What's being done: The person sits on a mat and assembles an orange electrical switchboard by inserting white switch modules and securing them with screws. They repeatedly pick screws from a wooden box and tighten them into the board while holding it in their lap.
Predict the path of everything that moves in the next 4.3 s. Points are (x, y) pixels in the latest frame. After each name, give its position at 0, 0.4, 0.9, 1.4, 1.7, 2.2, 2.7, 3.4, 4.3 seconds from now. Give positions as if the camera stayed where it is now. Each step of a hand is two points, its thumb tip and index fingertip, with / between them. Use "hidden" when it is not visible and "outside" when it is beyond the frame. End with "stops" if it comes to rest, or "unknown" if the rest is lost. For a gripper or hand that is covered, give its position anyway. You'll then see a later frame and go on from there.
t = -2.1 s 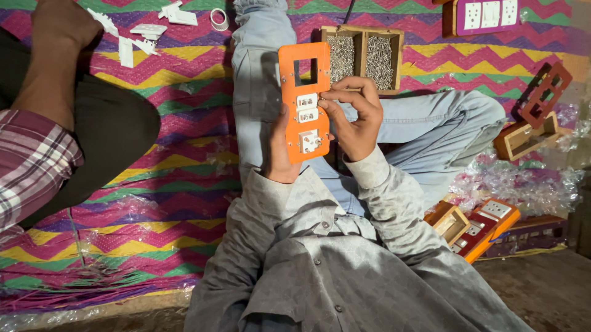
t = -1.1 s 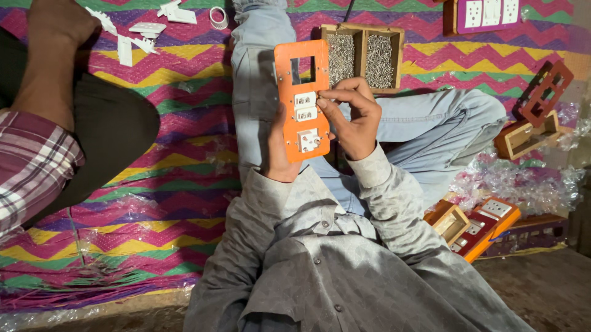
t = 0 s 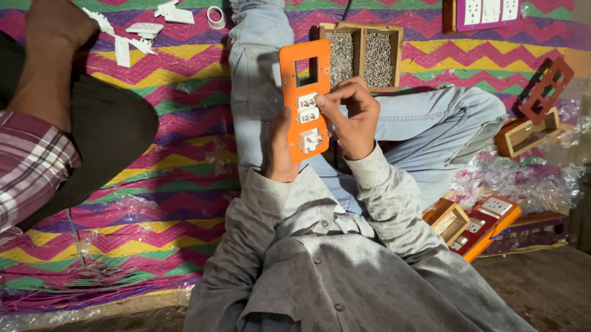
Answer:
orange switchboard plate: (307, 101) (306, 102) (307, 104) (295, 98) stops
left hand: (284, 108)/(311, 97) (282, 109)/(309, 98) (283, 109)/(314, 103) (271, 106)/(307, 99) stops
right hand: (316, 101)/(326, 100) (318, 103)/(325, 96) (319, 104)/(329, 99) (351, 53)/(356, 46) (335, 78)/(335, 69) (334, 72)/(333, 68) (335, 70)/(342, 60) (337, 63)/(337, 60) (326, 102)/(330, 91)

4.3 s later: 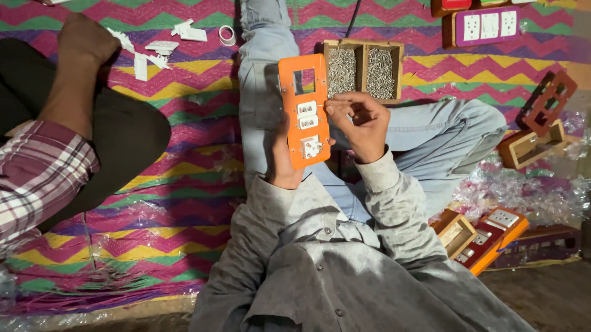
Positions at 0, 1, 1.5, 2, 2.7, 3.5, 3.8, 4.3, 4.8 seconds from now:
orange switchboard plate: (305, 111) (312, 115) (296, 112) (297, 112) (324, 106) (311, 128) (317, 128) (320, 132) (323, 134)
left hand: (281, 113)/(312, 100) (290, 119)/(320, 112) (270, 116)/(305, 104) (271, 118)/(305, 105) (309, 130)/(311, 93) (316, 131)/(318, 119) (321, 132)/(321, 117) (325, 135)/(323, 120) (328, 133)/(326, 118)
right hand: (332, 112)/(336, 101) (322, 114)/(332, 105) (315, 120)/(315, 108) (317, 127)/(316, 108) (332, 142)/(339, 106) (375, 79)/(382, 71) (375, 86)/(374, 84) (379, 81)/(384, 81) (384, 85)/(385, 79)

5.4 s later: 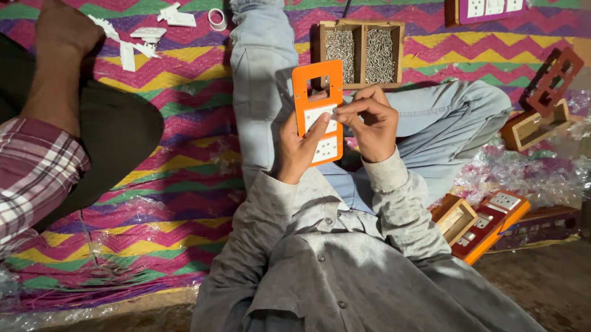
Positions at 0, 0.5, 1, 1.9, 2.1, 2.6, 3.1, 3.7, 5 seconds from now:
orange switchboard plate: (319, 113) (320, 113) (323, 114) (322, 113) (315, 111) (343, 117) (371, 140) (319, 89) (296, 85)
left hand: (326, 116)/(322, 97) (329, 117)/(323, 98) (332, 120)/(327, 103) (327, 115)/(318, 96) (319, 112)/(308, 92) (345, 131)/(331, 91) (365, 161)/(366, 121) (308, 125)/(320, 95) (271, 100)/(306, 83)
right hand: (336, 118)/(340, 110) (337, 117)/(341, 111) (339, 119)/(339, 105) (337, 112)/(339, 104) (335, 111)/(335, 100) (366, 122)/(359, 116) (404, 117)/(392, 121) (334, 67)/(333, 61) (334, 98)/(334, 90)

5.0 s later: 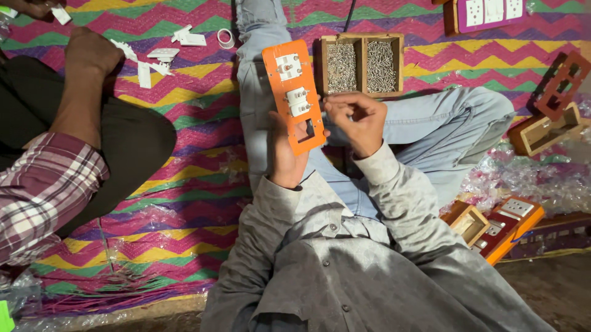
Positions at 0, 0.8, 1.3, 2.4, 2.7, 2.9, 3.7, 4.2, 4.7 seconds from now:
orange switchboard plate: (295, 97) (299, 97) (299, 97) (299, 97) (299, 97) (299, 98) (294, 97) (329, 100) (388, 113)
left hand: (270, 112)/(304, 94) (273, 112)/(306, 95) (271, 111)/(302, 94) (270, 114)/(301, 95) (270, 112)/(303, 94) (270, 114)/(301, 93) (275, 118)/(309, 100) (322, 126)/(319, 118) (307, 79)/(299, 66)
right hand: (331, 108)/(332, 100) (319, 111)/(318, 102) (311, 128)/(317, 118) (313, 123)/(325, 106) (312, 122)/(324, 113) (312, 124)/(321, 105) (302, 154)/(305, 129) (382, 98)/(364, 105) (400, 86)/(389, 100)

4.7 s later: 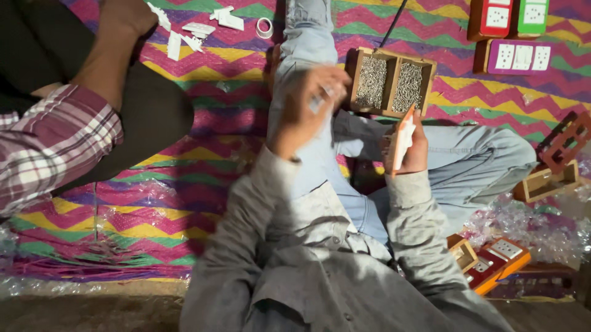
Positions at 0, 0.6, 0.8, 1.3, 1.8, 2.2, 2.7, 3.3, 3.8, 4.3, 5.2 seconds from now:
orange switchboard plate: (403, 138) (354, 120) (341, 120) (343, 126) (343, 118) (307, 132) (309, 136) (316, 134) (313, 137) stops
white socket module: hidden outside outside outside (324, 73) (325, 117) (349, 126) (365, 133) (368, 138) (344, 136) (326, 137)
left hand: (341, 91)/(336, 78) outside outside outside (310, 71)/(322, 44) (327, 119)/(335, 100) (349, 127)/(355, 103) (337, 161)/(331, 101) (341, 157)/(336, 106) (346, 152)/(337, 109) (339, 151)/(338, 108)
right hand: (420, 115)/(407, 126) (394, 86)/(378, 93) (386, 83)/(371, 97) (397, 94)/(378, 108) (397, 104)/(377, 112) (347, 122)/(332, 115) (347, 127)/(347, 117) (372, 134)/(377, 133) (371, 137)/(375, 131) (348, 133)/(354, 130) (333, 127)/(339, 126)

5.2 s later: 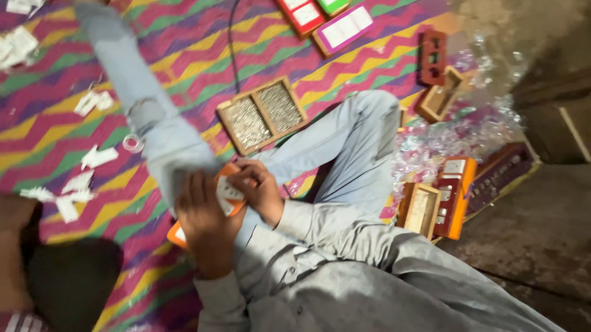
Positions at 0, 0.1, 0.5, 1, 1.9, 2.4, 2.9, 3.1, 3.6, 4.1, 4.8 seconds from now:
orange switchboard plate: (211, 207) (210, 208) (210, 216) (212, 222) (212, 225) (210, 228) (206, 235) (206, 235) (203, 236) (204, 239) (211, 234)
white socket module: (230, 194) (229, 193) (228, 196) (230, 202) (230, 205) (230, 212) (226, 220) (226, 219) (226, 221) (224, 224) (231, 216)
left hand: (242, 199)/(212, 173) (242, 198)/(210, 176) (244, 204)/(209, 183) (247, 209)/(207, 189) (246, 213)/(207, 191) (245, 222)/(213, 207) (242, 226)/(210, 217) (241, 227)/(209, 216) (242, 227)/(208, 213) (239, 228)/(211, 212) (246, 230)/(220, 212)
right hand: (230, 182)/(235, 178) (228, 183)/(236, 179) (231, 187)/(244, 188) (251, 136)/(255, 135) (273, 128)/(269, 125) (278, 123)/(274, 115) (278, 119)/(279, 118) (264, 133)/(265, 131) (225, 207)/(226, 206) (219, 216)/(224, 211) (253, 163)/(251, 165)

